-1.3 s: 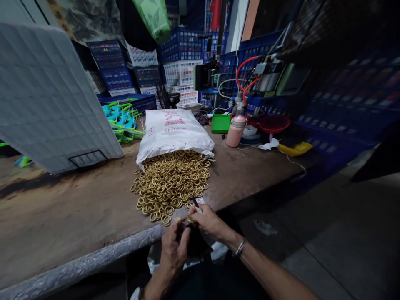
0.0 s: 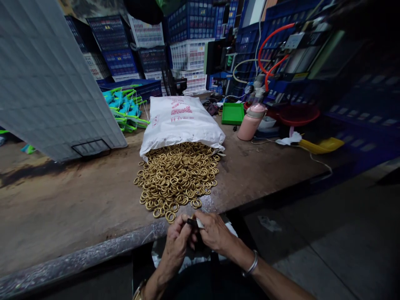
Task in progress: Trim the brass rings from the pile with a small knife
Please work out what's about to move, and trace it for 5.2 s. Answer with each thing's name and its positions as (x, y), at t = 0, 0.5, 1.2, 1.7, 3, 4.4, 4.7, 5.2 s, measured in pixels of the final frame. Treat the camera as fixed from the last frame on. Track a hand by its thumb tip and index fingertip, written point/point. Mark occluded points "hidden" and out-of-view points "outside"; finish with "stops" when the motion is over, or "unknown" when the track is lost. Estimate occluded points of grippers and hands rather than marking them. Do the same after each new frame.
small knife with white handle: (198, 223) (194, 219) (199, 205) (201, 208) (197, 215) (197, 202) (195, 210) (194, 210)
brass ring: (196, 203) (196, 203) (196, 203) (189, 213) (188, 215) (177, 235) hidden hidden
brass ring: hidden hidden hidden hidden (193, 205) (193, 205) (185, 211) (185, 213)
left hand: (193, 220)/(192, 226) (191, 226)/(191, 234) (182, 220)/(187, 222) (191, 215)/(191, 216) (186, 215)/(188, 222) (180, 215)/(181, 219) (183, 213)/(186, 214) (185, 215)/(187, 225)
right hand: (203, 228)/(195, 226) (206, 220)/(198, 214) (206, 208)/(200, 203) (191, 211)/(195, 215) (197, 217)/(193, 218) (200, 204)/(197, 202) (190, 210)/(191, 211) (186, 208)/(190, 216)

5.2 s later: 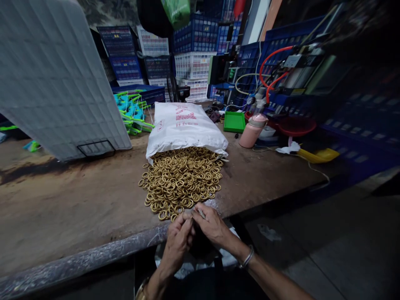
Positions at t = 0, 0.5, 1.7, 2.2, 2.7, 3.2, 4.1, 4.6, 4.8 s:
small knife with white handle: (200, 212) (199, 218) (203, 208) (192, 226) (191, 224) (193, 212) (188, 210) (191, 210) (193, 211)
brass ring: (192, 216) (191, 216) (188, 228) (182, 226) (182, 225) (177, 250) hidden hidden hidden
left hand: (192, 217)/(193, 228) (192, 215)/(192, 223) (186, 227)/(187, 236) (181, 226)/(182, 231) (183, 226)/(184, 230) (179, 226)/(184, 232) (175, 214)/(176, 213) (182, 215)/(184, 221) (183, 216)/(185, 224)
right hand: (192, 210)/(196, 219) (200, 221)/(195, 221) (210, 213)/(203, 210) (200, 234)/(189, 227) (200, 232)/(190, 225) (200, 217)/(193, 212) (191, 214)/(183, 210) (182, 208)/(186, 218) (184, 208)/(189, 218)

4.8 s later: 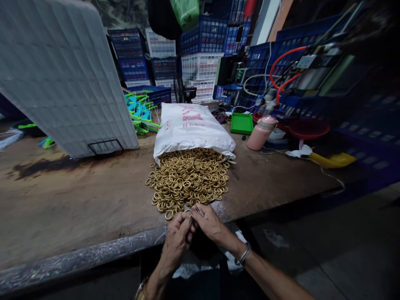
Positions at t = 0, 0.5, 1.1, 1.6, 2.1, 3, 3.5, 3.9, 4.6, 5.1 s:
small knife with white handle: (200, 212) (197, 220) (195, 220) (198, 214) (193, 199) (205, 199) (200, 206) (203, 202) (196, 213) (198, 214)
brass ring: (190, 216) (189, 218) (188, 220) (194, 227) (186, 242) hidden hidden hidden hidden hidden
brass ring: hidden hidden hidden hidden hidden (200, 195) (191, 207) (192, 208) (189, 212) (168, 240)
left hand: (190, 216)/(192, 224) (193, 217)/(191, 223) (190, 220)/(190, 225) (194, 227)/(193, 236) (190, 223)/(191, 224) (188, 207)/(189, 209) (192, 211)/(195, 213) (191, 208)/(193, 217) (191, 209)/(191, 215) (172, 220)/(175, 228)
right hand: (191, 209)/(196, 219) (204, 227)/(195, 223) (203, 225)/(195, 220) (205, 221)/(198, 217) (196, 201)/(194, 199) (201, 199)/(199, 200) (192, 204)/(195, 210) (195, 201)/(196, 211) (202, 217)/(196, 213) (207, 217)/(200, 213)

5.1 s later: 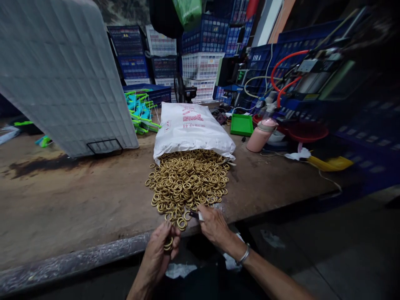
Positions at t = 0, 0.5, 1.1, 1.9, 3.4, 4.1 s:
small knife with white handle: (198, 216) (189, 215) (197, 217) (198, 222) (181, 218) (200, 209)
left hand: (173, 222)/(175, 230) (171, 224)/(174, 229) (188, 221)/(190, 226) (189, 220)/(188, 227) (201, 249)/(203, 257) (190, 220)/(193, 212)
right hand: (207, 219)/(200, 214) (192, 218)/(190, 212) (189, 217)/(192, 221) (197, 225)/(193, 225) (187, 222)/(183, 216) (191, 219)/(190, 214)

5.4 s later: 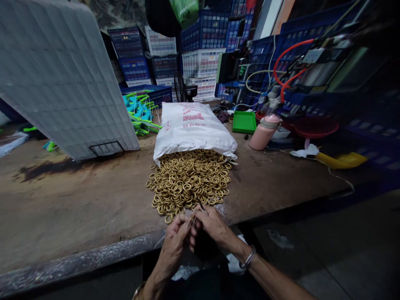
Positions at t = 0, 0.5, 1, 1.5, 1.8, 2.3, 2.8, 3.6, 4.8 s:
small knife with white handle: (202, 208) (196, 224) (193, 219) (185, 220) (192, 220) (195, 216) (192, 225) (188, 225) (203, 205)
brass ring: hidden hidden hidden hidden (182, 222) (185, 223) (183, 225) (180, 231) hidden
left hand: (190, 219)/(191, 225) (190, 222)/(189, 227) (165, 231)/(167, 236) (163, 232)/(166, 229) (177, 226)/(179, 228) (184, 224)/(186, 234) (182, 223)/(183, 230) (183, 234)/(182, 246) (183, 221)/(183, 215)
right hand: (196, 212)/(197, 222) (202, 229)/(193, 226) (197, 223)/(192, 218) (191, 222)/(186, 218) (187, 221)/(187, 221) (187, 217)/(191, 222) (193, 228)/(188, 227) (196, 230)/(190, 223) (193, 212)/(196, 217)

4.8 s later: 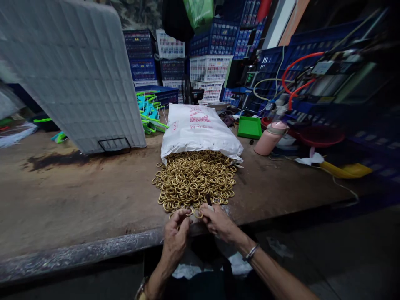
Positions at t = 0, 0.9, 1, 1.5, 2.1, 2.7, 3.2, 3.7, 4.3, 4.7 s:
small knife with white handle: (209, 204) (205, 212) (205, 213) (202, 216) (198, 222) (191, 214) (191, 213) (199, 217) (202, 218) (195, 225)
brass ring: (199, 214) (194, 216) (195, 216) (192, 219) (191, 220) (170, 243) (172, 238) hidden hidden hidden
left hand: (191, 217)/(190, 212) (195, 218)/(197, 221) (195, 218)/(195, 220) (192, 218)/(194, 230) (194, 218)/(192, 224) (174, 223)/(178, 227) (175, 223)/(177, 226) (191, 226)/(192, 229) (187, 223)/(187, 230) (189, 222)/(187, 227)
right hand: (200, 210)/(203, 215) (196, 211)/(200, 218) (196, 211)/(200, 218) (194, 211)/(198, 221) (203, 228)/(195, 223) (195, 219)/(191, 212) (194, 215)/(192, 211) (191, 217)/(193, 223) (196, 218)/(196, 224) (202, 233)/(193, 226)

